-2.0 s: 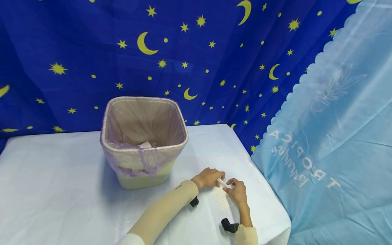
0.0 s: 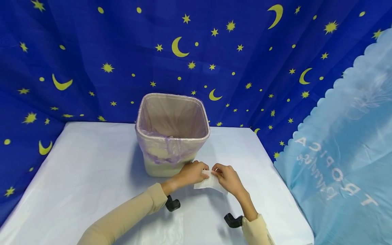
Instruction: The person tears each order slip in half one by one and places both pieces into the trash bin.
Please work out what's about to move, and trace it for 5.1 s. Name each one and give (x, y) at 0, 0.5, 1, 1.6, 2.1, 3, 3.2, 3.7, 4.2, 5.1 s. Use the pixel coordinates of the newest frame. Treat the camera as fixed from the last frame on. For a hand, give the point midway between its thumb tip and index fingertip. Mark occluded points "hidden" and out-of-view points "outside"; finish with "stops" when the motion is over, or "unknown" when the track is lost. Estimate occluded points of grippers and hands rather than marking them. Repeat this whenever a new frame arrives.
white paper order slip: (210, 182) (201, 182) (187, 184) (178, 183) (177, 180) (181, 176) (183, 175) (185, 176) (182, 175) (180, 173)
left hand: (208, 176) (197, 178) (185, 179) (175, 178) (172, 177) (173, 170) (174, 169) (176, 170) (179, 172) (177, 170)
right hand: (211, 173) (200, 174) (188, 176) (178, 174) (177, 172) (184, 164) (183, 164) (181, 164) stops

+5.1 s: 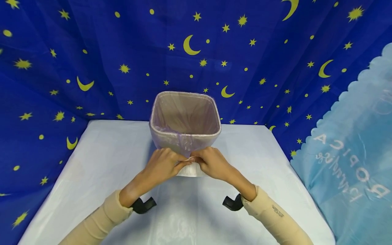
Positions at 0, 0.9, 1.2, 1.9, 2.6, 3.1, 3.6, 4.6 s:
right hand: (190, 162) (187, 167) (185, 169) (186, 164) (188, 168) (185, 168) (186, 165) (189, 165)

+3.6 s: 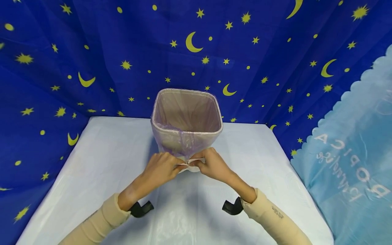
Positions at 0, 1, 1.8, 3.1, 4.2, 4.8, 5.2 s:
white paper order slip: (192, 165) (195, 162) (200, 158) (200, 116) (200, 99) (201, 109) (201, 111)
torn half of white paper slip: hidden hidden (184, 163) (185, 116) (183, 95) (177, 105) (177, 109)
left hand: (184, 168) (184, 167) (184, 161) (183, 112) (178, 92) (174, 98) (168, 104)
right hand: (188, 163) (191, 163) (193, 158) (195, 112) (198, 94) (200, 100) (200, 103)

